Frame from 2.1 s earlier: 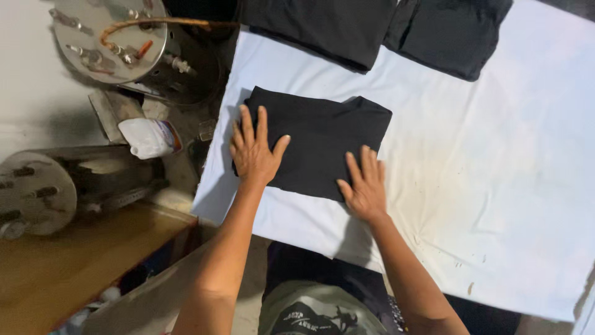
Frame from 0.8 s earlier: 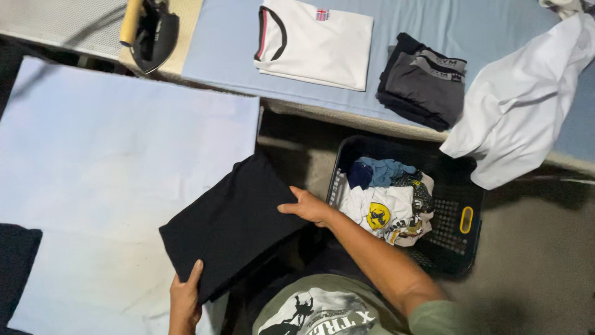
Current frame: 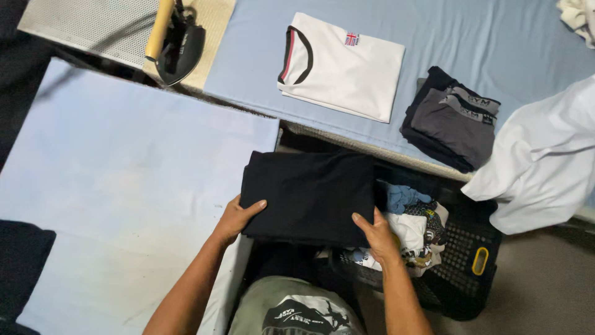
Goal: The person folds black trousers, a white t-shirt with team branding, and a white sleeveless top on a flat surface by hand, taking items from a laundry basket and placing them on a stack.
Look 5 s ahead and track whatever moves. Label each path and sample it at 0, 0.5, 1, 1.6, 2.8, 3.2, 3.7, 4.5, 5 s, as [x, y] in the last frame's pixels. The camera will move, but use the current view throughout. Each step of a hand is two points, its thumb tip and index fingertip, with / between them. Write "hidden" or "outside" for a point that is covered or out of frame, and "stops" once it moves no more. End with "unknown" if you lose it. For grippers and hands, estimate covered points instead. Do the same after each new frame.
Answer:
folded black trousers: [309, 197] [339, 153] [374, 133] [252, 30] outside [273, 39] stops
white Ferrari t-shirt: [404, 233] [404, 233] [404, 233] [404, 233] [404, 233] [404, 233] [388, 218] [411, 215] [420, 227]
left hand: [263, 203]/[261, 195] [287, 170]/[282, 166] [318, 138]/[314, 133] [217, 84]/[212, 86] [241, 82]/[231, 83] [320, 184]/[320, 184] [365, 243]/[361, 240] [376, 240]/[381, 228] [394, 236]/[404, 221]
right hand: [354, 216]/[357, 201] [379, 175]/[378, 164] [402, 170]/[405, 158] [302, 60]/[302, 50] [263, 85]/[263, 67] [349, 198]/[349, 197] [382, 231]/[388, 233] [376, 240]/[379, 239] [421, 225]/[414, 224]

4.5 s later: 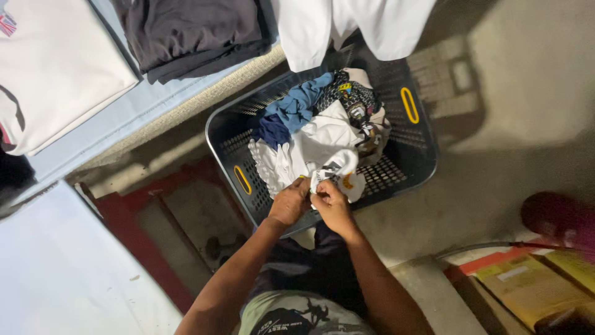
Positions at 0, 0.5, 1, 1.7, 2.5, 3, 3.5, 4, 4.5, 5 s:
white Ferrari t-shirt: [327, 156] [322, 176] [286, 136] [281, 81] [250, 153] [220, 204] outside [70, 262] [88, 273] [103, 308]
left hand: [310, 200]/[310, 182] [299, 208]/[301, 184] [270, 163]/[259, 122] [149, 78]/[144, 64] [170, 228]/[159, 217] [148, 273]/[142, 266] outside outside/[141, 331] [174, 332]/[181, 333] outside
right hand: [312, 198]/[315, 195] [337, 169]/[334, 167] [264, 160]/[261, 135] [352, 41]/[353, 18] [305, 105]/[296, 86] [193, 158]/[175, 153] outside outside [75, 228]/[78, 215] [79, 247]/[90, 230]

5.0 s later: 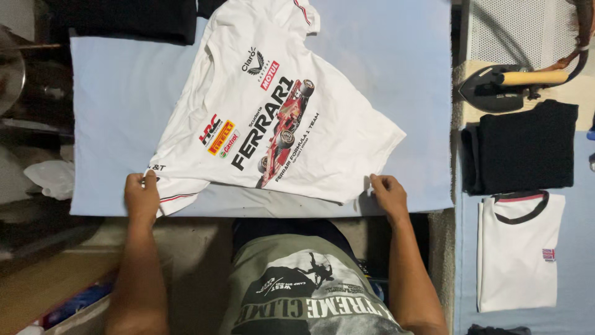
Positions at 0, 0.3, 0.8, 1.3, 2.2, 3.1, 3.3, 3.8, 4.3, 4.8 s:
white Ferrari t-shirt: [270, 116] [283, 119] [298, 116] [312, 147] [283, 136] [289, 144] [287, 142] [292, 156] [286, 137] [289, 137]
left hand: [153, 170]/[148, 177] [168, 171]/[162, 175] [197, 170]/[192, 171] [160, 177]/[161, 171] [174, 193]/[165, 183] [162, 186]/[167, 184] [117, 164]/[128, 162] [139, 181]/[143, 171] [158, 162]/[159, 155] [164, 166]/[164, 160]
right hand: [371, 179]/[374, 185] [359, 185]/[363, 198] [396, 171]/[397, 171] [486, 147]/[491, 143] [353, 134]/[363, 132] [417, 154]/[420, 153] [463, 142]/[456, 145] [438, 195]/[439, 179] [391, 151]/[387, 143] [383, 150]/[386, 148]

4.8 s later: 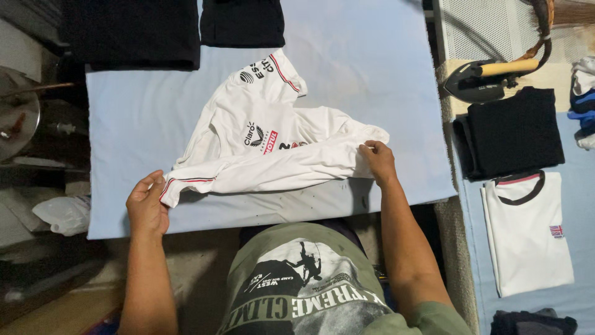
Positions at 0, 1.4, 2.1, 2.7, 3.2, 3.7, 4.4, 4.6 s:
white Ferrari t-shirt: [274, 141] [267, 76] [296, 121] [262, 127] [287, 128] [271, 133] [267, 119] [275, 142]
left hand: [160, 177]/[160, 172] [116, 169]/[115, 155] unknown
right hand: [361, 147]/[364, 145] [440, 147]/[442, 146] [441, 57]/[449, 44] [349, 179]/[352, 181] [384, 177]/[396, 165] [384, 186]/[385, 188] [401, 153]/[397, 151] [375, 209]/[379, 206]

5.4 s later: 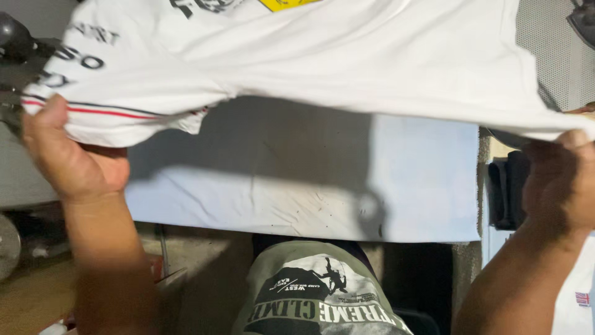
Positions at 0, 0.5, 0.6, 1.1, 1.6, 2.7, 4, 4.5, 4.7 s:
white Ferrari t-shirt: [307, 47] [316, 111] [316, 112] [310, 121] [307, 154] [331, 126] [300, 137] [323, 135] [325, 137]
left hand: [68, 108]/[75, 73] [222, 197]/[225, 194] [224, 197]/[227, 196] [219, 205]/[223, 205] [213, 232]/[204, 230] [257, 38]/[248, 40] [220, 212]/[219, 209] [235, 219]/[238, 219] [227, 213]/[228, 210]
right hand: [551, 154]/[554, 154] [410, 203]/[411, 204] [404, 202]/[405, 206] [400, 214]/[404, 219] [402, 242]/[408, 244] [418, 70]/[429, 60] [403, 222]/[405, 229] [422, 222]/[437, 219] [430, 219]/[438, 213]

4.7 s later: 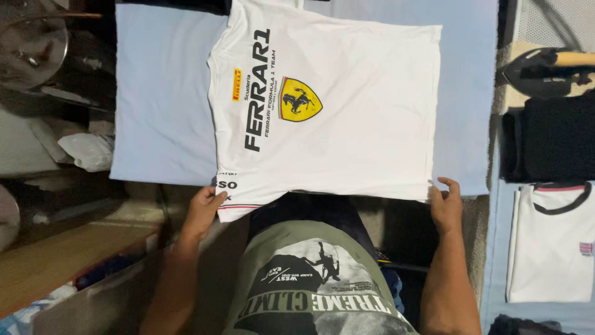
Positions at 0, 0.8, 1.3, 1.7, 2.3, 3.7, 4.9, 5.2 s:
white Ferrari t-shirt: [321, 107] [313, 110] [290, 107] [293, 101] [297, 89] [301, 93] [302, 85] [303, 79]
left hand: [223, 193]/[224, 190] [263, 169]/[251, 149] [204, 174]/[189, 167] [217, 157]/[213, 157] [211, 150]/[205, 152] [258, 147]/[252, 134] [233, 142]/[231, 138] [221, 129]/[230, 132]
right hand: [433, 188]/[441, 181] [416, 139]/[423, 137] [288, 112]/[292, 106] [255, 96]/[262, 97] [271, 103]/[269, 81] [351, 128]/[350, 109] [249, 75]/[242, 59] [262, 110]/[257, 101]

